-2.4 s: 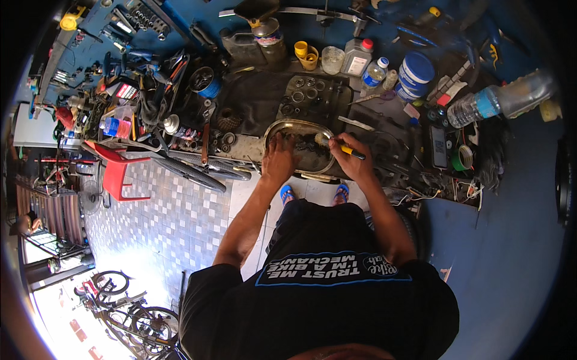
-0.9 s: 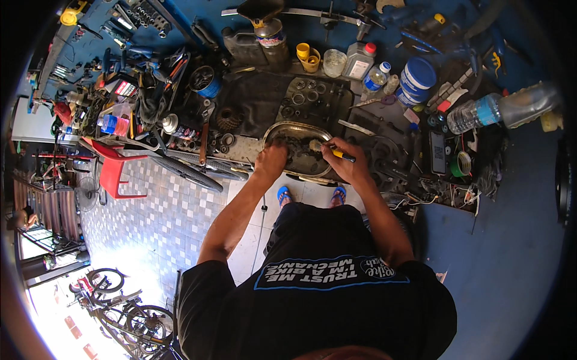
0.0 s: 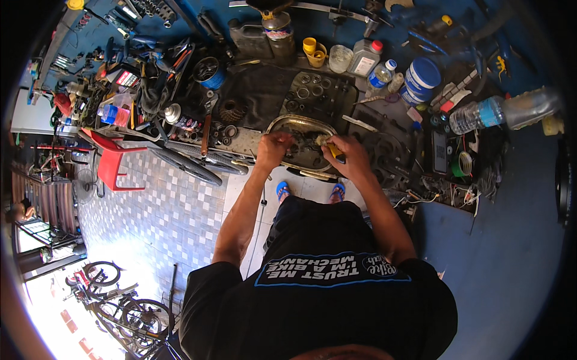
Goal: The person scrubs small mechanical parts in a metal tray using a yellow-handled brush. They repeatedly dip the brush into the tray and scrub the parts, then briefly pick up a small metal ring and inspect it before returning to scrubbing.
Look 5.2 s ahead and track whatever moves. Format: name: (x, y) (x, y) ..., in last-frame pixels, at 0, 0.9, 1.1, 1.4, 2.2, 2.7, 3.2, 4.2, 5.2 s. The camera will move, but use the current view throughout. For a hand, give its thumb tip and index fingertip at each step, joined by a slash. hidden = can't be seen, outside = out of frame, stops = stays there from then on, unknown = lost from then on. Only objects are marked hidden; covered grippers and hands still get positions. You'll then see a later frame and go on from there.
yellow-handled brush: (332, 148) (332, 150) (332, 149) (331, 149) (328, 139) (324, 141) (325, 146) (315, 154) (315, 154)
small metal ring: (290, 142) (296, 140) (296, 140) (294, 133) (292, 131) (285, 130) (286, 133) (298, 118) hidden
left hand: (290, 139)/(289, 137) (290, 135)/(293, 132) (291, 135)/(293, 130) (296, 134)/(295, 127) (295, 133)/(296, 119) (290, 130)/(286, 116) (292, 132)/(292, 123) (297, 120)/(297, 116) (301, 108)/(295, 100)
right hand: (323, 150)/(328, 144) (322, 148)/(328, 144) (323, 148)/(329, 144) (323, 148)/(329, 144) (315, 134)/(319, 135) (311, 135)/(315, 138) (319, 145)/(324, 139) (336, 163)/(337, 152) (322, 162)/(322, 152)

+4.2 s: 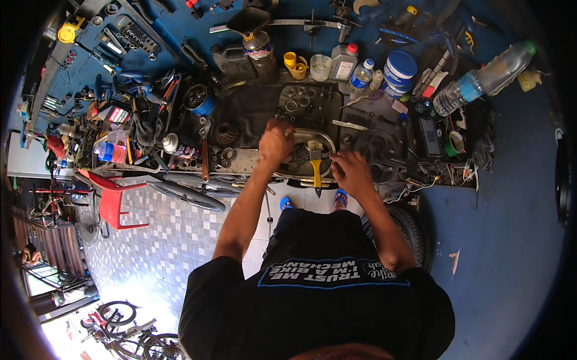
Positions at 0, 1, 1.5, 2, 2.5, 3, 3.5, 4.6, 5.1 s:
dark cloth rag: (146, 126) (146, 126) (146, 126) (146, 126) (111, 136) (202, 113) (216, 153) (230, 142) (235, 130)
left hand: (288, 134)/(287, 129) (290, 120)/(284, 113) (158, 120)/(158, 123) (124, 138)/(120, 139) (86, 128)/(100, 126) (162, 135)/(207, 101) (184, 132)/(233, 121) (247, 167)/(248, 154) (246, 162)/(247, 142)
right hand: (333, 167)/(331, 156) (320, 168)/(317, 159) (312, 173)/(310, 164) (314, 175)/(314, 167) (279, 174)/(280, 162) (190, 114)/(215, 85) (219, 155)/(221, 130) (215, 147)/(225, 134) (232, 114)/(248, 117)

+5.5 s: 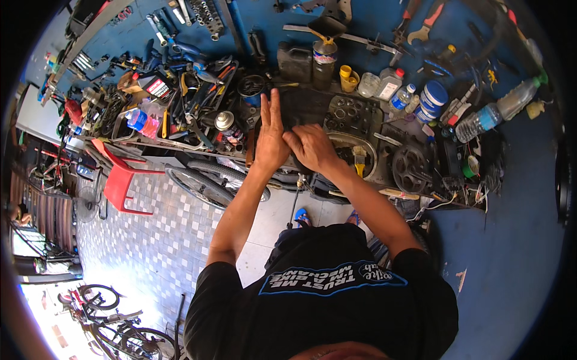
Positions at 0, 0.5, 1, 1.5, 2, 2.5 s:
dark cloth rag: (291, 144) (280, 143) (263, 146) (200, 95) stops
left hand: (292, 130)/(269, 94) (263, 127)/(291, 119) (249, 127)/(267, 120) (193, 98)/(176, 86) (264, 141)/(255, 124) (360, 201)/(361, 190)
right hand: (287, 129)/(297, 133) (270, 148)/(280, 121) (295, 185)/(284, 132) (339, 187)/(346, 163) (346, 195)/(348, 180) (423, 220)/(429, 209)

